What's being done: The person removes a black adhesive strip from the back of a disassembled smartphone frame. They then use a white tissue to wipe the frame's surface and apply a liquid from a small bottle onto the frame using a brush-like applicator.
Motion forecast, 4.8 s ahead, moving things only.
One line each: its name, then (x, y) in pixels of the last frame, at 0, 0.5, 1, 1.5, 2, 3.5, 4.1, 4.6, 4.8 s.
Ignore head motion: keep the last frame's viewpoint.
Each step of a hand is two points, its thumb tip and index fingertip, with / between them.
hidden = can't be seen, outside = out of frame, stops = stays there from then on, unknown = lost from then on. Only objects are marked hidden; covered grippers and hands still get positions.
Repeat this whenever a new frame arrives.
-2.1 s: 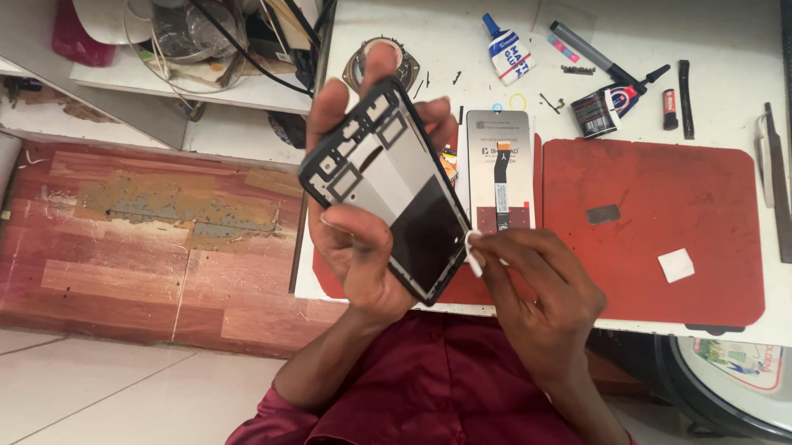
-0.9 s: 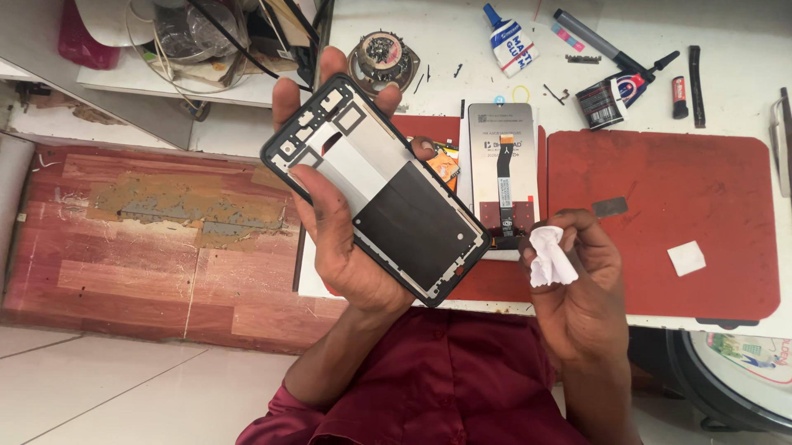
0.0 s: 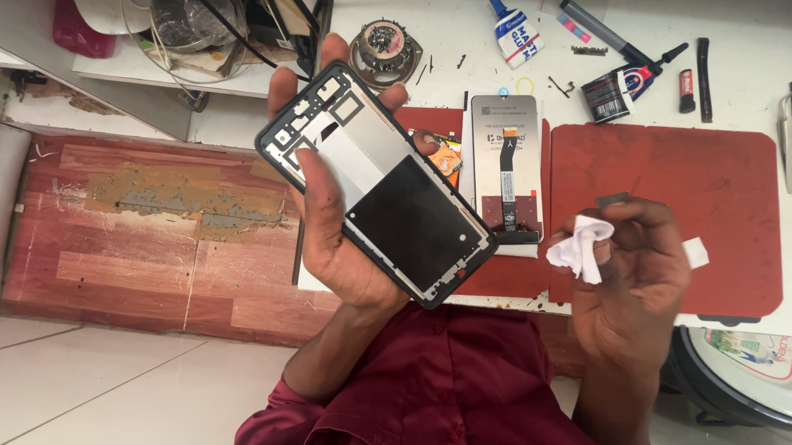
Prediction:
black smartphone frame: (376, 184) (374, 191) (386, 206) (400, 189) (442, 198) (525, 233) (488, 248) (480, 257) (481, 266)
crumpled white wipe: (580, 247) (524, 268) (483, 247) (488, 231) (506, 229) (579, 195) (676, 178) (548, 190) (497, 187)
left hand: (303, 157)/(295, 96) (299, 166)/(286, 105) (367, 206)/(334, 131) (371, 187)/(373, 108) (424, 191)/(411, 108) (541, 237)/(560, 160) (467, 193)/(517, 130) (435, 188)/(515, 168) (428, 177)/(526, 217)
right hand: (605, 242)/(607, 224) (537, 259)/(552, 243) (491, 238)/(502, 221) (490, 217)/(500, 205) (519, 214)/(531, 199) (594, 177)/(593, 180) (678, 182)/(700, 176) (556, 174)/(568, 156) (511, 174)/(512, 159)

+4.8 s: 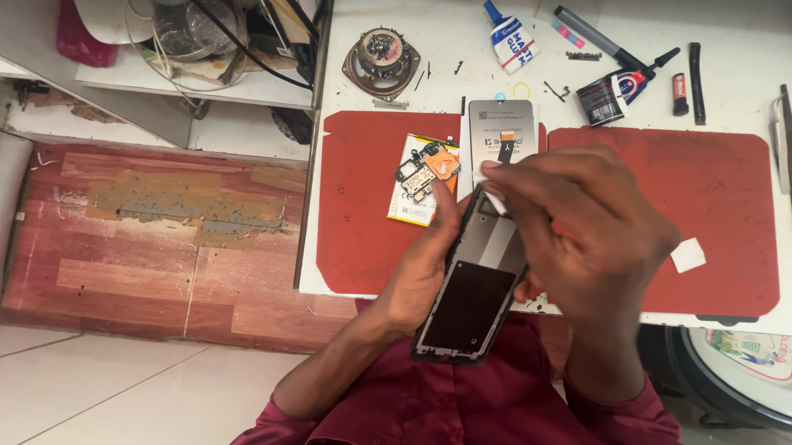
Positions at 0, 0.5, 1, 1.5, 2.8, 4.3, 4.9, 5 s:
black smartphone frame: (476, 269) (472, 213) (442, 204) (393, 189) (382, 198) (490, 230) (510, 221) (509, 219)
crumpled white wipe: (490, 192) (449, 223) (422, 254) (430, 295) (442, 273) (498, 273) (518, 222) (486, 247)
left hand: (423, 182)/(520, 221) (389, 185)/(492, 122) (367, 167)/(447, 130) (301, 185)/(360, 145) (291, 263)/(320, 166) (451, 287)/(506, 194) (482, 284)/(513, 161) (477, 276)/(513, 158)
right hand: (504, 179)/(504, 164) (458, 220)/(474, 195) (432, 258)/(438, 238) (439, 297)/(431, 279) (478, 262)/(457, 261) (508, 264)/(508, 268) (528, 203)/(545, 204) (499, 240)/(522, 242)

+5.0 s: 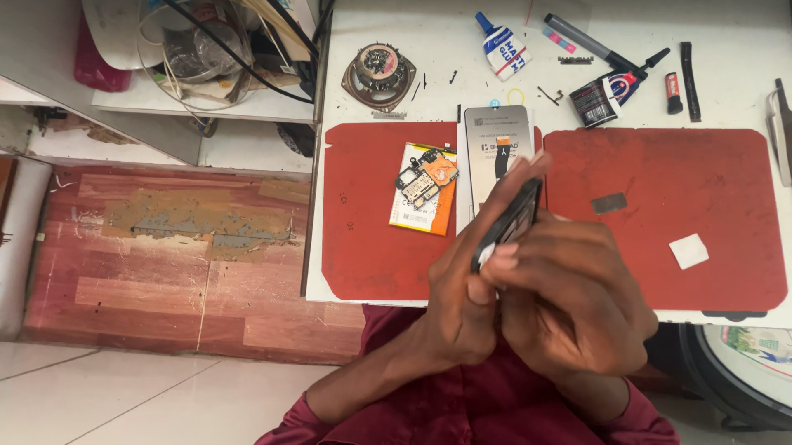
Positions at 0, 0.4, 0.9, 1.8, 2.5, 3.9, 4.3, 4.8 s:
black smartphone frame: (507, 226) (486, 253) (453, 234) (405, 201) (455, 224) (417, 205) (404, 206) (458, 253)
crumpled white wipe: (488, 255) (512, 195) (475, 257) (490, 270) (481, 222) (468, 277) (427, 313) (467, 298)
left hand: (477, 283)/(510, 166) (454, 230)/(495, 162) (433, 257)/(457, 159) (338, 206)/(363, 99) (432, 237)/(455, 144) (326, 174)/(381, 128) (313, 201)/(363, 148) (412, 304)/(475, 238)
right hand: (499, 247)/(522, 248) (530, 175)/(546, 171) (496, 238)/(506, 223) (504, 253)/(507, 237) (500, 198)/(513, 189) (500, 277)/(495, 262) (475, 298)/(457, 291) (463, 296)/(478, 284)

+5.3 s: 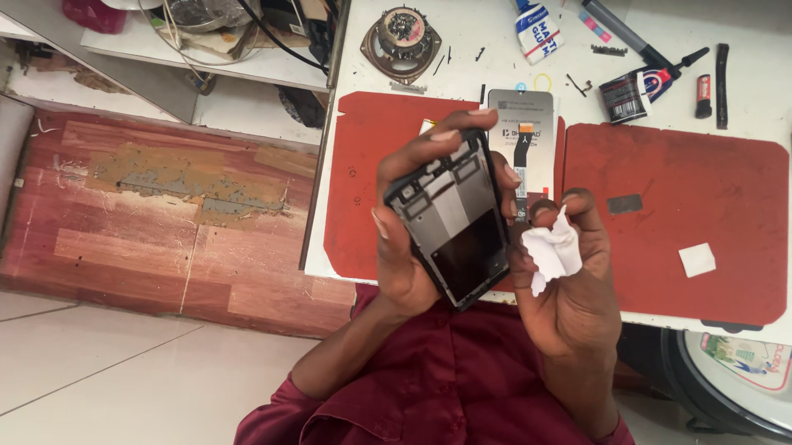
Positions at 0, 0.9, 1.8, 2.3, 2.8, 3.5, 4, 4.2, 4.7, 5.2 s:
black smartphone frame: (453, 216) (476, 226) (571, 359) (535, 395) (360, 196) (354, 211) (522, 252) (506, 259) (409, 148) (411, 164)
crumpled white wipe: (552, 251) (708, 129) (714, 120) stops
black, blue and red glue tube: (636, 93) (636, 93) (636, 93) (636, 93) (636, 93) (636, 93) (636, 93) (636, 93) (646, 62) (534, 84)
black glue tube cap: (694, 57) (694, 57) (694, 57) (694, 57) (694, 57) (694, 57) (694, 57) (694, 57) (697, 18) (573, 8)
tiny black phone component: hidden hidden (468, 261) (445, 263) (454, 175) (444, 183) (444, 183) (444, 183) hidden hidden
left hand: (373, 214)/(449, 158) (372, 174)/(461, 113) (498, 340)/(616, 322) (444, 303)/(508, 260) (275, 139)/(298, 107) (235, 197)/(285, 154) (354, 193)/(413, 166) (494, 228)/(520, 172) (411, 116)/(354, 30) (437, 168)/(449, 151)
right hand: (560, 247)/(568, 210) (691, 170)/(702, 154) (540, 301)/(529, 250) (464, 300)/(457, 268) (462, 193)/(472, 169) (471, 281)/(466, 242) (602, 228)/(576, 212) (573, 211)/(559, 197) (627, 99)/(649, 88) (527, 159)/(542, 139)

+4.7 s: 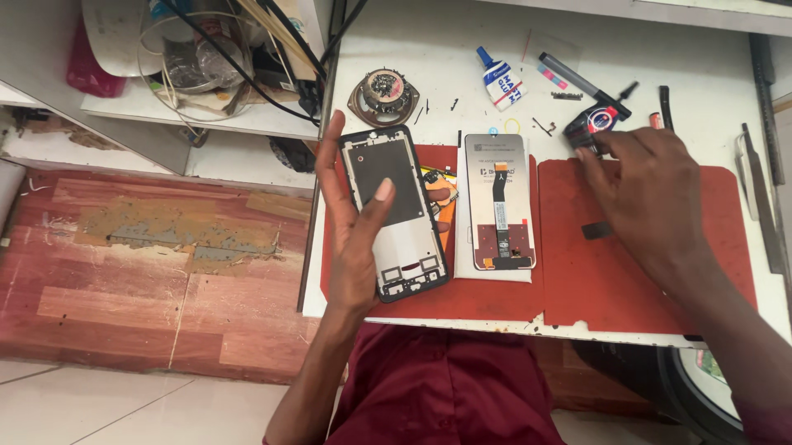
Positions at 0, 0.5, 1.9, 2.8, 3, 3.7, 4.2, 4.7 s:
black smartphone frame: (394, 213) (396, 226) (373, 281) (402, 287) (398, 288) (362, 314) (383, 292) (574, 224)
black, blue and red glue tube: (594, 124) (495, 161) (393, 257) (432, 324) (462, 345) (479, 340) (634, 319) (687, 320)
black glue tube cap: (629, 90) (517, 107) (352, 210) (382, 316) (423, 355) (407, 362) (456, 310) (597, 278)
left hand: (393, 187)/(338, 116) (420, 230)/(430, 211) (399, 276)/(402, 280) (431, 330)/(433, 294) (451, 345)/(433, 304) (439, 342)/(419, 326) (456, 306)/(441, 270) (579, 282)/(588, 264)
right hand: (584, 153)/(601, 142) (499, 217)/(509, 202) (445, 274)/(428, 264) (438, 358)/(431, 294) (474, 378)/(453, 319) (493, 333)/(490, 307) (658, 338)/(625, 300) (720, 337)/(670, 309)

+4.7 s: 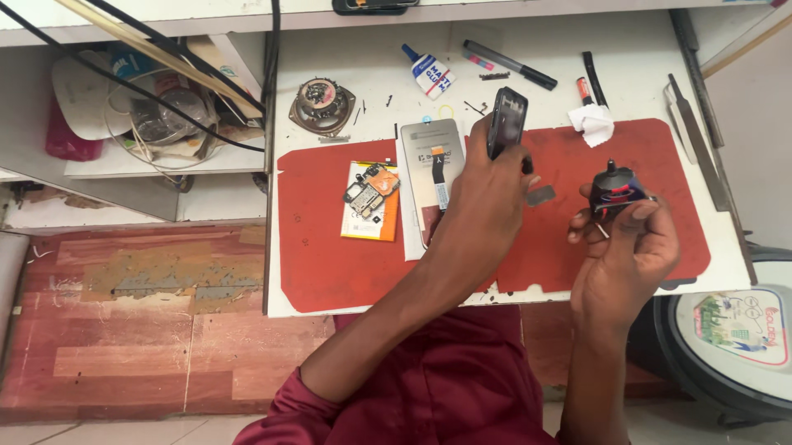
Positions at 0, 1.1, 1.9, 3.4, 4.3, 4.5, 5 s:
black smartphone frame: (507, 126) (385, 224) stops
black, blue and red glue tube: (616, 194) (462, 167) (424, 174) (416, 176) (421, 176) stops
black glue tube cap: (527, 164) (443, 113) stops
left hand: (520, 181)/(526, 163) (308, 176)/(392, 143) (307, 179)/(382, 146) (301, 186)/(377, 148) (305, 187)/(383, 149) stops
right hand: (647, 205)/(611, 199) (461, 182)/(462, 158) (412, 185)/(428, 153) (397, 181)/(414, 152) (402, 179)/(421, 153) stops

